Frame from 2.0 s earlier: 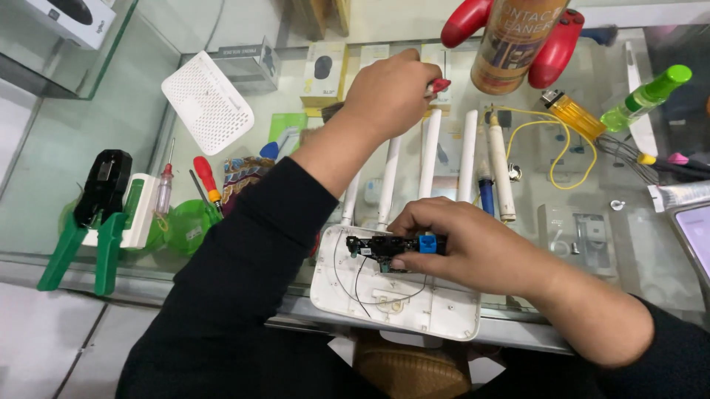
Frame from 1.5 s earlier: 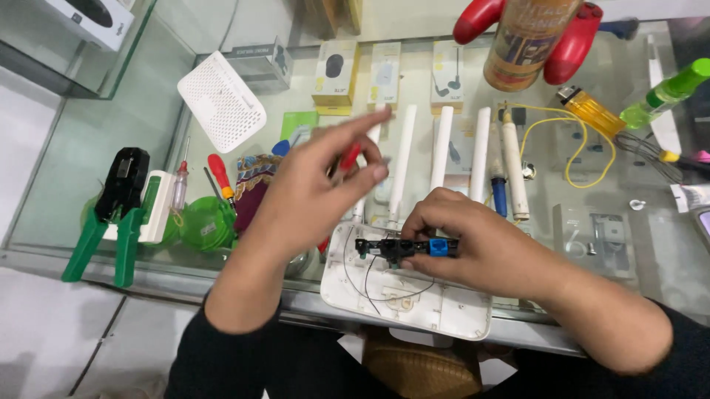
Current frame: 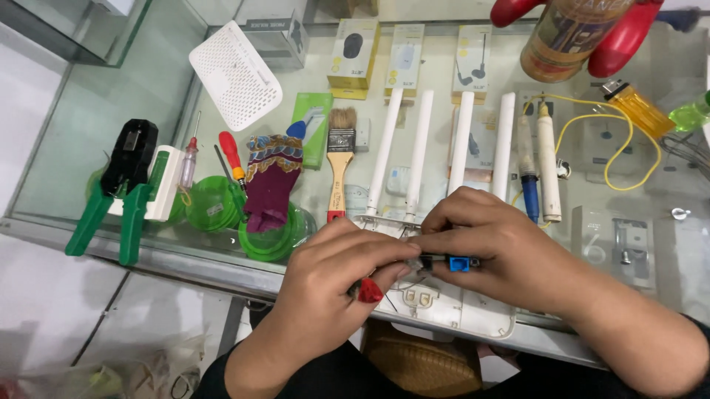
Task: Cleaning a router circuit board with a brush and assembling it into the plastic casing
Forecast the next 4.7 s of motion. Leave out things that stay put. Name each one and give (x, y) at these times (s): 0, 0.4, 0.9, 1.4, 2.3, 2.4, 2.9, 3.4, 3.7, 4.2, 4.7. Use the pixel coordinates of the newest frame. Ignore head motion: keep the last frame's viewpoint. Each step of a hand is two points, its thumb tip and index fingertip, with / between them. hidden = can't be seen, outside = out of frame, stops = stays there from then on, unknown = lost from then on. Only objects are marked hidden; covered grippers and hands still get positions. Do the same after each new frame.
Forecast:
black router circuit board: (433, 262) (437, 261) (444, 256) (440, 249) (439, 244) (440, 243) (437, 244) (466, 251) (457, 248) (467, 247) (465, 245)
small brush with red handle tip: (366, 290) (377, 297) (390, 306) (386, 295) (405, 274) (403, 272) (407, 264) (429, 274) (438, 277) (460, 288) (457, 276)
left hand: (407, 264)/(415, 251) (411, 263)/(425, 256) (427, 261)/(436, 255) (418, 256)/(430, 250) (414, 250)/(426, 240) (415, 250)/(427, 236) (402, 266)/(430, 234) (455, 257)/(472, 239) (402, 281)/(464, 238) (433, 262)/(459, 249) (422, 278)/(454, 241)
right hand: (426, 268)/(405, 246) (424, 265)/(409, 248) (425, 260)/(405, 241) (427, 259)/(407, 234) (428, 250)/(418, 232) (428, 249)/(416, 231) (427, 251)/(415, 235) (430, 262)/(425, 251) (428, 267)/(422, 252) (434, 265)/(434, 255) (434, 256)/(439, 254)

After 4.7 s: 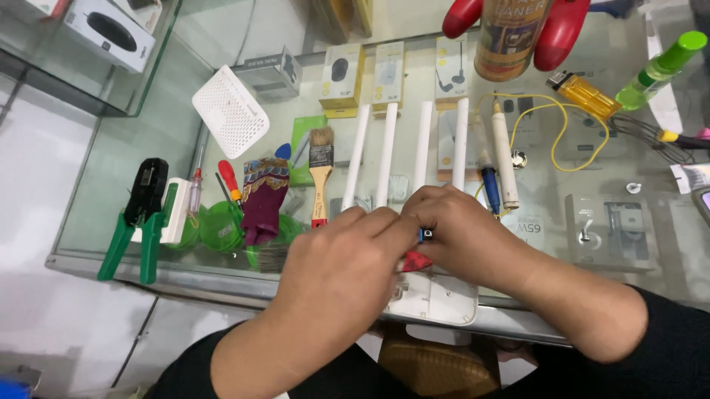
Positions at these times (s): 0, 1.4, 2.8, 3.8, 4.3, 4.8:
black router circuit board: (424, 235) (423, 242) (396, 243) (389, 233) (389, 236) (384, 237)
small brush with red handle tip: (412, 262) (428, 255) (369, 253) (350, 227) (346, 261) (349, 251)
left hand: (383, 267)/(405, 231) (405, 270)/(401, 238) (346, 260)/(354, 253) (352, 236)/(382, 197) (369, 237)/(379, 208) (366, 243)/(380, 210)
right hand: (405, 250)/(407, 247) (397, 262)/(409, 254) (392, 253)/(372, 236) (381, 243)/(385, 243) (381, 246)/(379, 242) (381, 246)/(377, 244)

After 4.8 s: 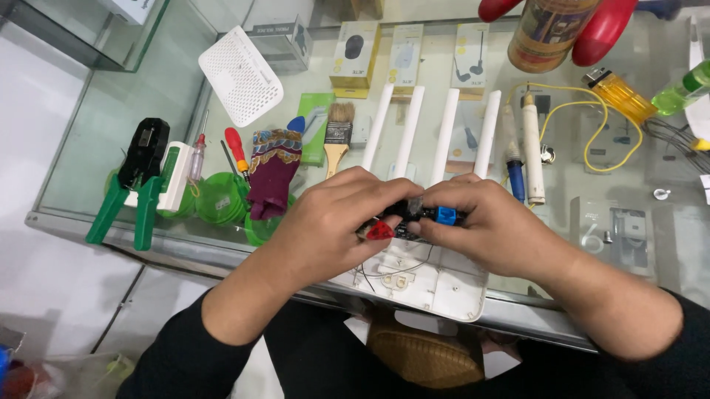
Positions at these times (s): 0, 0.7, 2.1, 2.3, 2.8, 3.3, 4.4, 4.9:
black router circuit board: (413, 219) (426, 211) (421, 244) (418, 241) (417, 239) (416, 241) (420, 239) (421, 246)
small brush with red handle tip: (376, 231) (343, 216) (389, 205) (372, 178) (361, 194) (378, 190) (382, 239) (385, 241)
small clear network plug: (414, 205) (449, 179) (415, 208) (400, 183) (393, 205) hidden (399, 212) (402, 223)
left hand: (393, 225)/(417, 191) (363, 210)/(381, 159) (419, 220)/(413, 200) (410, 195)/(410, 190) (399, 214)/(399, 212) (398, 215)/(385, 219) (400, 236)/(392, 198) (405, 242)/(378, 214)
right hand: (407, 229)/(402, 226) (445, 210)/(441, 213) (427, 235)/(427, 235) (429, 238)/(415, 232) (428, 236)/(411, 231) (430, 237)/(408, 231) (428, 230)/(413, 228) (429, 240)/(414, 239)

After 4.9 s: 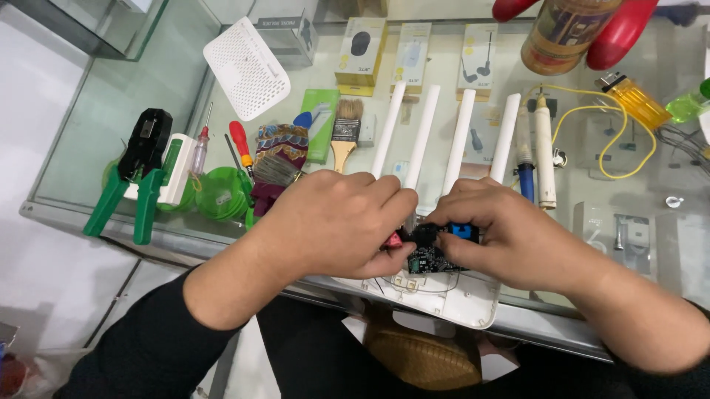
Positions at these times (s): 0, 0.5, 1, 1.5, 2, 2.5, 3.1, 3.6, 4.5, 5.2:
black router circuit board: (428, 246) (429, 253) (430, 254) (419, 249) (423, 249) (425, 240) (424, 242) (425, 248) (424, 262) (414, 287)
small brush with red handle tip: (392, 241) (311, 176) (306, 186) (351, 209) (373, 211) (366, 236) (366, 217) (388, 252) (405, 230) (357, 266)
left hand: (412, 242)/(386, 212) (412, 251)/(379, 222) (413, 255)/(384, 227) (387, 227)/(396, 214) (405, 231)/(396, 227) (406, 237)/(411, 233) (408, 229)/(410, 226) (399, 258)/(395, 236) (416, 252)/(385, 253) (380, 283)/(355, 299)
right hand: (437, 241)/(421, 239) (437, 248)/(427, 250) (443, 248)/(427, 250) (435, 247)/(416, 239) (434, 244)/(418, 239) (416, 258)/(414, 242) (414, 256)/(415, 245) (414, 271)/(419, 245) (424, 283)/(430, 273) (443, 223)/(425, 194)

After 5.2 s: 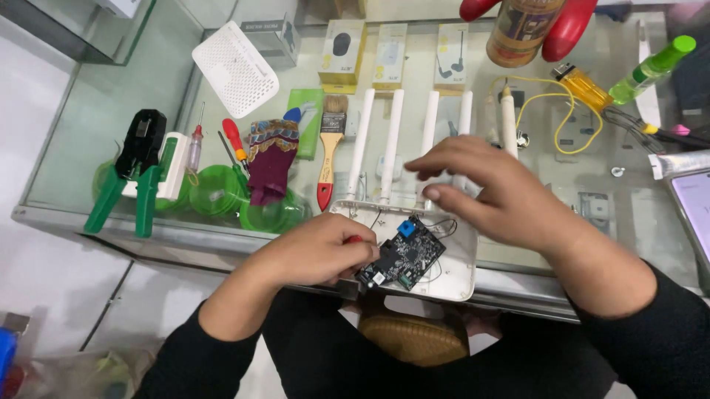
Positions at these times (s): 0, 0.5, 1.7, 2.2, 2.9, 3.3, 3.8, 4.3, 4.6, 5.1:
black router circuit board: (404, 255) (421, 242) (431, 243) (426, 241) (425, 242) (429, 237) (425, 236) (425, 234) (432, 231) (432, 231)
white router casing with four antennas: (427, 257) (427, 257) (416, 257) (413, 256) (416, 257) (411, 236) (408, 234) (406, 237) (420, 234) (420, 234)
small brush with red handle tip: (353, 241) (330, 325) (396, 216) (393, 211) (378, 299) (311, 288) (265, 222) (269, 256) (273, 302) (278, 302)
left hand: (374, 254)/(353, 269) (382, 252)/(380, 271) (417, 229)/(402, 255) (417, 218)/(404, 243) (415, 216)/(415, 245) (340, 178)/(343, 213) (287, 208)/(293, 205) (297, 242)/(314, 230) (280, 238)/(301, 222) (276, 228)/(291, 208)
right hand: (425, 193)/(409, 170) (477, 290)/(463, 276) (452, 258)/(432, 187) (444, 243)/(418, 185) (442, 229)/(415, 200) (421, 217)/(419, 196) (394, 243)/(404, 203) (432, 246)/(430, 211) (504, 318)/(491, 275) (565, 352)/(466, 273)

